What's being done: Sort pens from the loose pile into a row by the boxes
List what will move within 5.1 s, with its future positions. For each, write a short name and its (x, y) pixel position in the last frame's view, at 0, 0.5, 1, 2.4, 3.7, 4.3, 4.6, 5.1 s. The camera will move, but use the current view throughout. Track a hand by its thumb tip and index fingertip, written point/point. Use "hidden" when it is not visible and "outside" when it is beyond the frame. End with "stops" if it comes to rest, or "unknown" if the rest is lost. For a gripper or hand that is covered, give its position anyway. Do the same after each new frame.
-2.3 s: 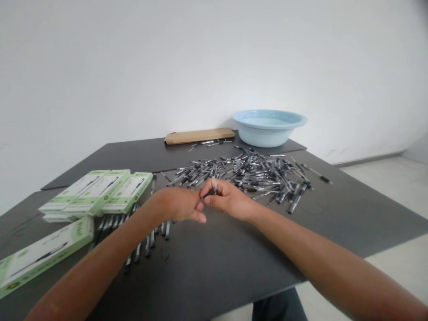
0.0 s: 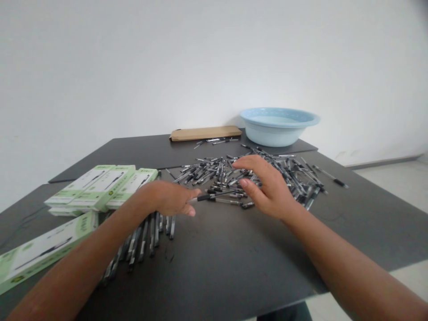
clear pen with black grip: (200, 198) (195, 193) (196, 195) (199, 199) (194, 194) (195, 195) (191, 186) (194, 192)
left hand: (192, 213)/(198, 191) (189, 208)/(195, 186) (190, 210)/(195, 189) (190, 212)/(195, 199) (188, 208)/(191, 193) (189, 210)/(188, 203) (187, 203)/(176, 206) (189, 208)/(185, 207)
right hand: (241, 182)/(232, 169) (233, 189)/(234, 188) (232, 190)/(230, 190) (223, 204)/(216, 189) (249, 170)/(248, 171) (246, 171)/(244, 171) (235, 163)/(236, 166) (224, 168)/(225, 163)

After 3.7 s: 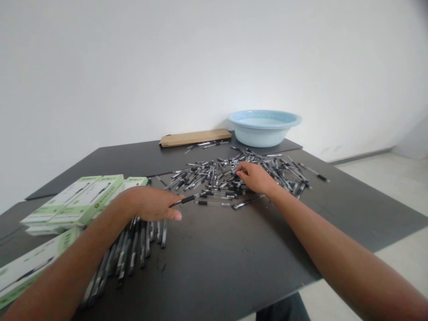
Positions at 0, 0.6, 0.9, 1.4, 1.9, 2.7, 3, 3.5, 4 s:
clear pen with black grip: (185, 201) (185, 201) (181, 193) (184, 198) (185, 204) (185, 204) (183, 204) stops
left hand: (178, 216)/(181, 200) (179, 217)/(178, 210) (176, 210)/(166, 214) (178, 216)/(175, 214) (179, 222)/(178, 217) (178, 222)/(172, 227) stops
right hand: (238, 172)/(237, 174) (235, 173)/(234, 174) (225, 167)/(225, 169) (214, 172)/(216, 167) (212, 175)/(213, 170) (219, 170)/(220, 173) (208, 186)/(211, 187) (206, 192)/(207, 190) (204, 195)/(207, 192)

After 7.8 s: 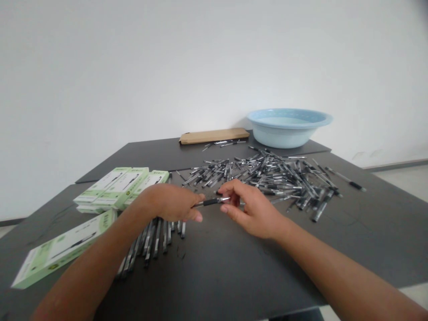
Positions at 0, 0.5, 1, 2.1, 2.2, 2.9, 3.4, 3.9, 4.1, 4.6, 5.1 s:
right hand: (223, 210)/(221, 197) (224, 205)/(222, 202) (220, 209)/(219, 201) (221, 207)/(222, 204) (222, 206)/(223, 207) (248, 170)/(245, 164) (259, 164)/(259, 167) (256, 163)/(254, 165) (255, 163)/(254, 165) (255, 160)/(250, 160) (256, 162)/(254, 162)

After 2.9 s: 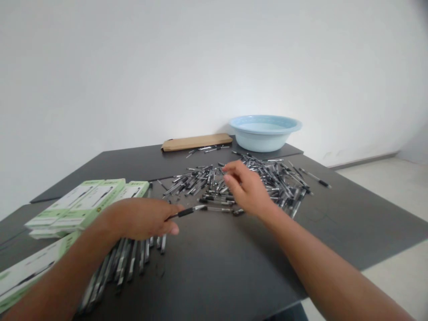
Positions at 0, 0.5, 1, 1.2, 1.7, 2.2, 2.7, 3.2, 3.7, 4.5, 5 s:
clear pen with black grip: (184, 213) (185, 214) (186, 216) (186, 216) (186, 218) (187, 217) (187, 218) (184, 210) (184, 201) stops
clear pen cap with black clip: hidden hidden hidden hidden hidden hidden hidden (225, 159) (214, 179) (207, 190) (203, 195)
left hand: (174, 228)/(183, 213) (176, 231)/(184, 209) (175, 231)/(185, 211) (175, 231)/(185, 212) (175, 232)/(185, 214) (174, 231)/(184, 215) (175, 231)/(185, 216) (174, 227)/(172, 228) (173, 222)/(172, 226) (176, 222)/(176, 223) (178, 225)/(172, 230)
right hand: (227, 178)/(225, 172) (241, 170)/(242, 172) (239, 169)/(237, 170) (238, 169)/(237, 170) (238, 166)/(234, 166) (239, 167)/(238, 168) (238, 170)/(237, 169) (229, 163)/(229, 162) (209, 182)/(210, 181) (203, 193)/(206, 189) (199, 200)/(201, 195)

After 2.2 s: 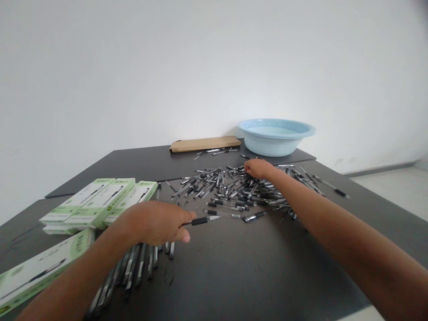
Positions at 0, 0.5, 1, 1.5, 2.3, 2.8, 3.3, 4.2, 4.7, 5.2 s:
clear pen with black grip: (197, 221) (198, 222) (195, 213) (194, 204) (194, 204) (195, 206) (198, 210) (198, 214) (202, 212) (203, 209)
clear pen cap with black clip: hidden hidden (237, 162) (227, 183) (222, 194) (217, 199) (212, 206) (217, 209) (218, 207) (217, 200)
left hand: (185, 235)/(195, 218) (187, 236)/(195, 219) (185, 231)/(183, 231) (184, 225)/(182, 229) (186, 225)/(185, 226) (189, 229)/(182, 234) (189, 231)/(184, 233) (183, 232)/(190, 215) (190, 232)/(193, 219) (200, 232)/(204, 199)
right hand: (248, 171)/(247, 171) (248, 173)/(246, 173) (242, 167)/(241, 165) (222, 185)/(223, 184) (218, 197)/(219, 193) (213, 204)/(214, 199) (211, 213)/(210, 206) (207, 216)/(209, 211) (204, 227)/(202, 208) (210, 203)/(204, 206)

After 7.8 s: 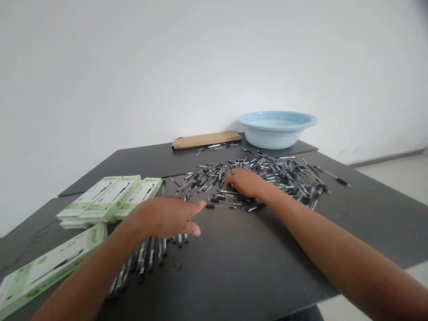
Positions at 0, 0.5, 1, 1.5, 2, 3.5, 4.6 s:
clear pen with black grip: hidden hidden hidden (229, 192) (242, 184) (201, 194) (196, 195)
thin ink refill: hidden hidden hidden hidden (238, 171) (232, 189) (227, 178)
left hand: (197, 231)/(202, 201) (197, 229)/(202, 206) (197, 231)/(203, 210) (195, 232)/(201, 212) (195, 226)/(199, 210) (194, 213)/(201, 185) (190, 213)/(197, 198)
right hand: (234, 183)/(228, 185) (229, 175)/(226, 177) (237, 183)/(237, 184) (239, 190)/(240, 191) (237, 183)/(232, 184) (239, 157)/(233, 178) (240, 163)/(229, 174)

